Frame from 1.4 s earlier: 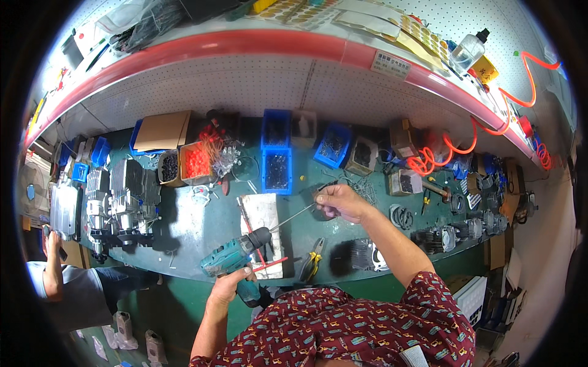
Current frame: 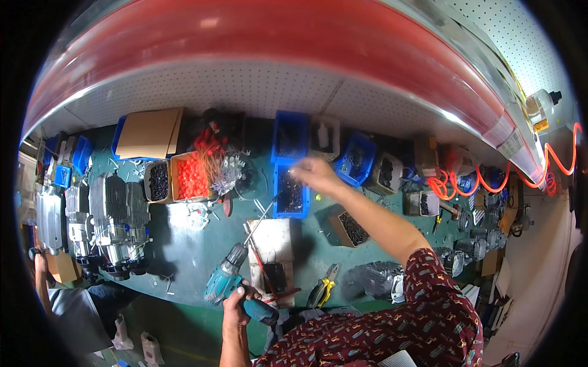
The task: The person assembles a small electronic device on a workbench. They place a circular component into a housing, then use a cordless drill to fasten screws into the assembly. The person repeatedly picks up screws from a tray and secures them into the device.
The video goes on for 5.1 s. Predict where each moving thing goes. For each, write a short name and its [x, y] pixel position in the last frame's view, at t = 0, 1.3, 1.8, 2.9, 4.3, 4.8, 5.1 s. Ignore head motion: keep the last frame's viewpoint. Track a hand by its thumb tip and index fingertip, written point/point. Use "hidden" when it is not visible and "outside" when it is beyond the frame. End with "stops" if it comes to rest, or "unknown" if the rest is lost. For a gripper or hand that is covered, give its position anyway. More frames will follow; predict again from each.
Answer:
teal cordless drill: [226, 283] [230, 290] [228, 293] [293, 292] [459, 262] [462, 265] [470, 281]
left hand: [241, 289]/[246, 284] [246, 299]/[252, 294] [244, 300]/[250, 296] [305, 313]/[305, 301] [453, 277]/[456, 268] [458, 278]/[459, 270] [471, 287]/[470, 280]
right hand: [292, 170]/[292, 172] [282, 125]/[281, 124] [287, 132]/[288, 130] [416, 256]/[414, 247] [444, 271]/[439, 267] [454, 259]/[453, 255] [446, 252]/[447, 246]

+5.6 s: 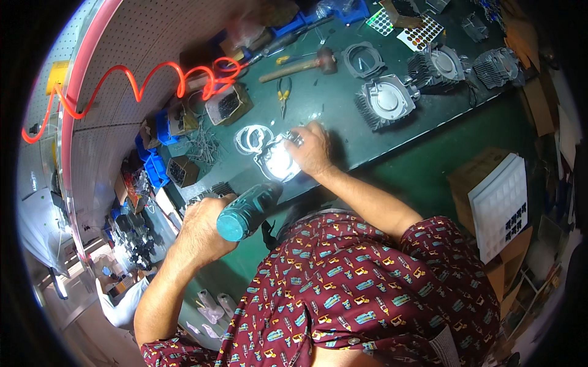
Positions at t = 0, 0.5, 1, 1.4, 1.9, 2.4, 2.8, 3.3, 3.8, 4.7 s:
teal cordless drill: [246, 212] [244, 220] [242, 220] [236, 220] [236, 221] [238, 223] [242, 216] [245, 212] [215, 203] [219, 190]
left hand: [241, 228]/[237, 211] [240, 237]/[235, 223] [246, 239]/[241, 222] [245, 238]/[239, 226] [246, 238]/[242, 226] [245, 240]/[241, 223] [241, 235]/[239, 220] [244, 230]/[239, 219] [235, 218]/[231, 201] [232, 206]/[226, 194]

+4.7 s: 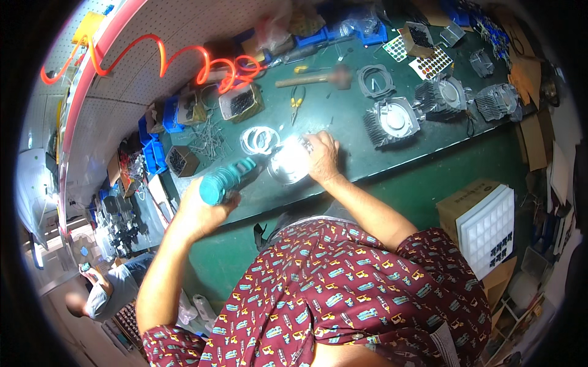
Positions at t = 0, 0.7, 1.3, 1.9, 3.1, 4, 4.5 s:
teal cordless drill: [226, 180] [233, 145] [240, 140] [235, 155] [271, 185] [251, 175] [251, 175]
left hand: [237, 198]/[233, 185] [231, 172]/[227, 156] [231, 166]/[234, 148] [230, 181]/[228, 162] [268, 197]/[257, 180] [295, 172]/[297, 169] [295, 176]/[295, 173]
right hand: [297, 148]/[305, 138] [298, 149]/[307, 140] [299, 146]/[307, 137] [301, 146]/[302, 128] [301, 145]/[297, 140] [293, 144]/[289, 134] [293, 147]/[291, 139]

